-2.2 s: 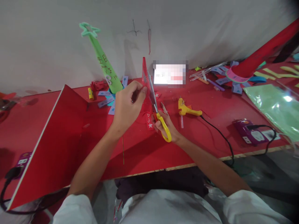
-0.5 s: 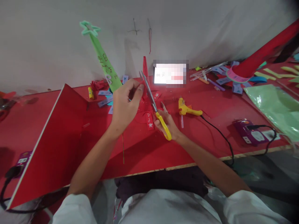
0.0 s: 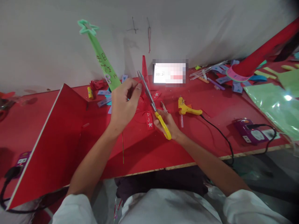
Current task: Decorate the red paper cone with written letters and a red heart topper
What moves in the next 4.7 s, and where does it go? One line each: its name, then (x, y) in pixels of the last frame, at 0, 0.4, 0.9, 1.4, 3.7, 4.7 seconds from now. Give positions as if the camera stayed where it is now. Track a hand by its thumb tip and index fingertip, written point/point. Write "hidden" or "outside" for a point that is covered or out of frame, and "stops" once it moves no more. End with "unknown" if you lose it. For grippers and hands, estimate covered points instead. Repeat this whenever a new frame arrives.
red paper heart: (140, 86) (140, 84) (144, 92) (144, 93) (144, 91) (138, 82)
left hand: (145, 83)/(138, 97) (145, 81)/(138, 96) (146, 90)/(140, 99) (142, 92)/(140, 99) (145, 89)/(139, 99) (140, 79)/(134, 93)
right hand: (149, 120)/(159, 122) (157, 118)/(154, 120) (155, 116)/(152, 118) (153, 119)/(151, 118) (150, 119)/(157, 122) (153, 116)/(152, 122)

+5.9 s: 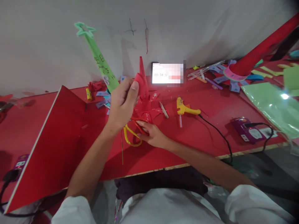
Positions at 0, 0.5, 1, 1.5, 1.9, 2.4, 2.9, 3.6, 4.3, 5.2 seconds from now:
red paper heart: (141, 86) (146, 92) (149, 117) (148, 117) (146, 114) (146, 115) (149, 79) (141, 67) (142, 70) (144, 66)
left hand: (141, 82)/(135, 98) (148, 88)/(140, 101) (152, 119)/(146, 124) (150, 120)/(147, 123) (144, 114)/(140, 121) (143, 113)/(140, 120) (119, 72)/(129, 76) (142, 64)/(136, 69) (145, 67)/(142, 69) (148, 65)/(143, 66)
right hand: (137, 134)/(133, 122) (142, 132)/(131, 130) (153, 113)/(147, 112) (150, 117)/(145, 119) (150, 112)/(151, 114) (151, 111)/(152, 115) (151, 74)/(155, 80) (143, 65)/(150, 71) (143, 69)/(148, 73) (146, 62)/(147, 68)

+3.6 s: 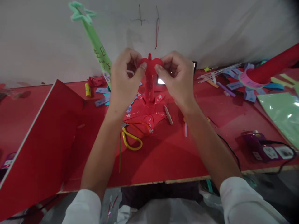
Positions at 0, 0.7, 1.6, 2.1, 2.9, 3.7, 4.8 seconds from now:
red paper heart: (150, 66) (150, 69) (153, 65) (152, 63) (155, 63) (152, 62) (164, 136)
yellow hot glue gun: (185, 119) (185, 119) (185, 119) (185, 119) (185, 119) (185, 119) (191, 114)
left hand: (152, 63)/(144, 68) (155, 67)/(150, 68) (159, 65)/(153, 64) (162, 60)/(153, 68) (159, 62)/(150, 64) (156, 64)/(146, 60) (158, 138)/(159, 140)
right hand: (152, 64)/(160, 71) (152, 69)/(156, 73) (158, 61)/(157, 67) (160, 58)/(157, 66) (162, 56)/(157, 66) (163, 55)/(159, 66) (198, 122)/(194, 111)

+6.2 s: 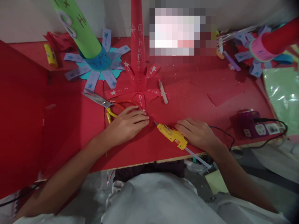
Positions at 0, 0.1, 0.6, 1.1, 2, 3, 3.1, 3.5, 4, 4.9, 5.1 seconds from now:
red paper heart: (151, 119) (151, 119) (152, 120) (153, 119) (141, 108) outside outside outside outside outside outside
yellow hot glue gun: (174, 136) (174, 136) (174, 135) (192, 127) (237, 116) stops
left hand: (143, 123)/(148, 125) (143, 123)/(148, 124) (143, 124)/(149, 125) (146, 122)/(149, 124) (145, 102)/(149, 108) outside outside outside outside outside outside
right hand: (183, 127)/(174, 128) (183, 127)/(174, 128) (184, 127)/(175, 128) (203, 127)/(192, 116) (255, 54)/(234, 47) outside outside outside outside outside outside

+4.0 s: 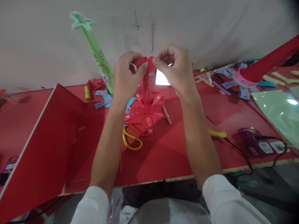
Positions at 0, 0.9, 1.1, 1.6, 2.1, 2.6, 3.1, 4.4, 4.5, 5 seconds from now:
left hand: (149, 63)/(145, 62) (150, 64)/(147, 63) (150, 64)/(147, 63) (153, 63)/(146, 63) (147, 61)/(144, 64) (146, 61)/(143, 64) (149, 61)/(143, 64) (152, 58)/(143, 65) stops
right hand: (147, 59)/(156, 63) (154, 60)/(158, 65) (153, 61)/(158, 64) (152, 62)/(157, 64) (154, 61)/(158, 66) stops

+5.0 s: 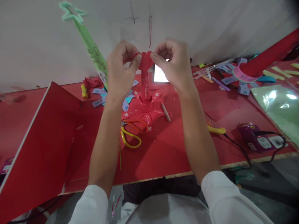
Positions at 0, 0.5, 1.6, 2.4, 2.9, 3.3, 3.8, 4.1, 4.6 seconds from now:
left hand: (149, 52)/(139, 60) (150, 53)/(139, 59) (148, 58)/(143, 55) (146, 67)/(145, 53) (145, 68)/(144, 54) (147, 68)/(145, 55) (150, 69)/(144, 56) (151, 70)/(146, 54) (147, 70)/(146, 55)
right hand: (152, 56)/(156, 61) (151, 56)/(155, 61) (152, 54)/(156, 59) (153, 53)/(157, 59) (153, 53)/(157, 59) (153, 53)/(158, 59) (150, 51)/(155, 58) (149, 54)/(152, 58) (142, 56)/(149, 57)

